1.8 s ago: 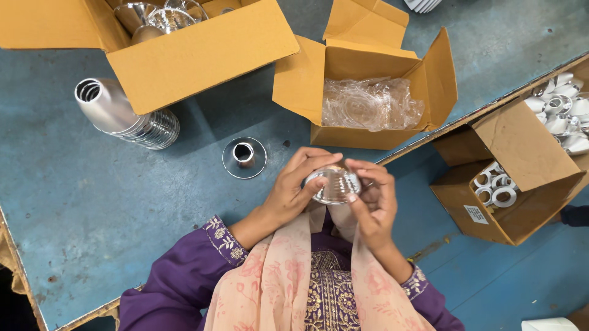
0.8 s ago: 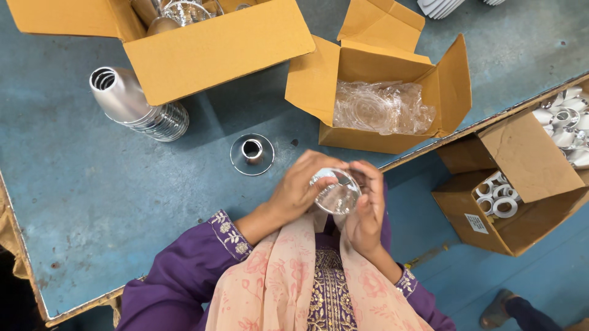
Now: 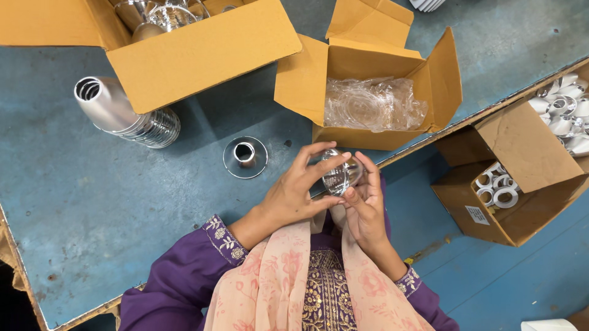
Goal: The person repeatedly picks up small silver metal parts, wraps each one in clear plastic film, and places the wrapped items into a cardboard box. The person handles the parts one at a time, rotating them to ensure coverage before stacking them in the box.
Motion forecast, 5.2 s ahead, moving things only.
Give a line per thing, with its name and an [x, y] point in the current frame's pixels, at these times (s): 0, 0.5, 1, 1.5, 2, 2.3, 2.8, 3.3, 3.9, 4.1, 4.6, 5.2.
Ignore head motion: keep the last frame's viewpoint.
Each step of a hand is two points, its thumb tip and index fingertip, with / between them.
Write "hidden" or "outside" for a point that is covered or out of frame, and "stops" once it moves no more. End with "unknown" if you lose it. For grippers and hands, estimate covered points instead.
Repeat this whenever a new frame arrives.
silver reflector cone: [344, 175] [347, 175] [347, 175] [347, 175] [336, 171] [326, 180] [332, 171] [334, 166] [345, 168] [349, 173] stops
clear round plastic lens: [338, 174] [335, 174] [335, 175] [336, 175] [330, 171] [326, 179] [331, 170] [332, 166] [326, 172] [336, 174] stops
left hand: [341, 204]/[346, 155] [341, 205]/[345, 157] [340, 206]/[342, 151] [340, 205]/[342, 154] [336, 198]/[339, 154] [334, 189]/[326, 155] [336, 194]/[326, 149] [334, 194]/[330, 143] [335, 200]/[337, 149] [337, 206]/[344, 156] [338, 207]/[347, 160] [337, 207]/[348, 164]
right hand: [349, 189]/[358, 154] [345, 194]/[361, 157] [346, 195]/[363, 158] [344, 195]/[363, 159] [339, 192]/[356, 158] [320, 182]/[327, 159] [336, 165]/[338, 147] [343, 160]/[345, 143] [360, 173]/[361, 151] [355, 182]/[363, 156] [360, 183]/[366, 156] [361, 185]/[365, 157]

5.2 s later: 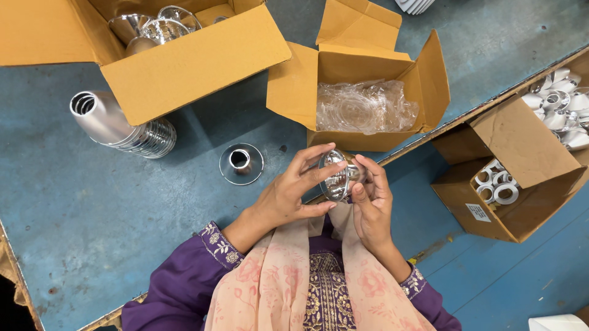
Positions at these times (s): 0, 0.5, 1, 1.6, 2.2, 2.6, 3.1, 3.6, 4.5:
silver reflector cone: [343, 176] [340, 175] [340, 174] [330, 181] [337, 179] [341, 184] [340, 187] [336, 178] [328, 186]
clear round plastic lens: [333, 176] [332, 175] [332, 174] [330, 181] [337, 180] [341, 189] [340, 189] [335, 178] [325, 186]
left hand: [333, 208]/[341, 166] [332, 206]/[340, 165] [334, 206]/[340, 163] [332, 206]/[338, 163] [325, 188]/[328, 153] [331, 195]/[331, 162] [330, 192]/[331, 162] [334, 206]/[329, 155] [333, 217]/[327, 159]
right hand: [356, 185]/[359, 158] [354, 184]/[355, 157] [356, 182]/[355, 155] [332, 181]/[340, 159] [338, 174]/[340, 154] [343, 183]/[349, 167] [342, 185]/[342, 159] [348, 180]/[348, 158] [341, 200]/[345, 169]

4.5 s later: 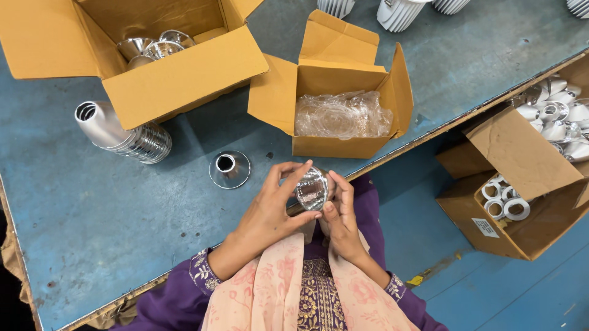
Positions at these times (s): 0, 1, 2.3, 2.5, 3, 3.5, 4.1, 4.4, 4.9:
silver reflector cone: [313, 188] [314, 191] [315, 191] [317, 205] [320, 214] [324, 198] [325, 203] [314, 197] [136, 43]
clear round plastic lens: [310, 188] [310, 192] [314, 200] [317, 211] [320, 219] [323, 202] [325, 208] [314, 200] [139, 43]
left hand: [317, 217]/[309, 161] [313, 220]/[311, 169] [312, 203]/[308, 177] [318, 213]/[318, 189] [324, 223]/[326, 200] [319, 206]/[321, 178] [324, 217]/[324, 191] [313, 204]/[316, 179] [144, 48]/[130, 20]
right hand: [327, 203]/[332, 174] [323, 213]/[331, 176] [339, 202]/[343, 191] [331, 215]/[336, 195] [330, 217]/[334, 204] [349, 200]/[349, 185] [327, 211]/[331, 203] [318, 219]/[330, 193] [345, 196]/[342, 190]

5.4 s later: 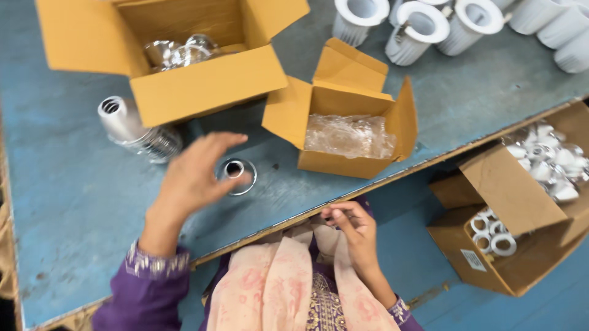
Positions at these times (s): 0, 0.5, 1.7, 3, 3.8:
silver reflector cone: [237, 174] [234, 154] [359, 212] [341, 203] [350, 205]
clear round plastic lens: hidden hidden hidden [304, 178] [344, 123]
left hand: [245, 180]/[240, 140] [245, 167]/[238, 136] [329, 145]/[351, 121] [304, 185]/[313, 143] [340, 136]/[352, 98]
right hand: [336, 212]/[331, 207] [320, 213]/[316, 205] [345, 232]/[372, 195] [343, 224]/[355, 185] [341, 228]/[374, 167]

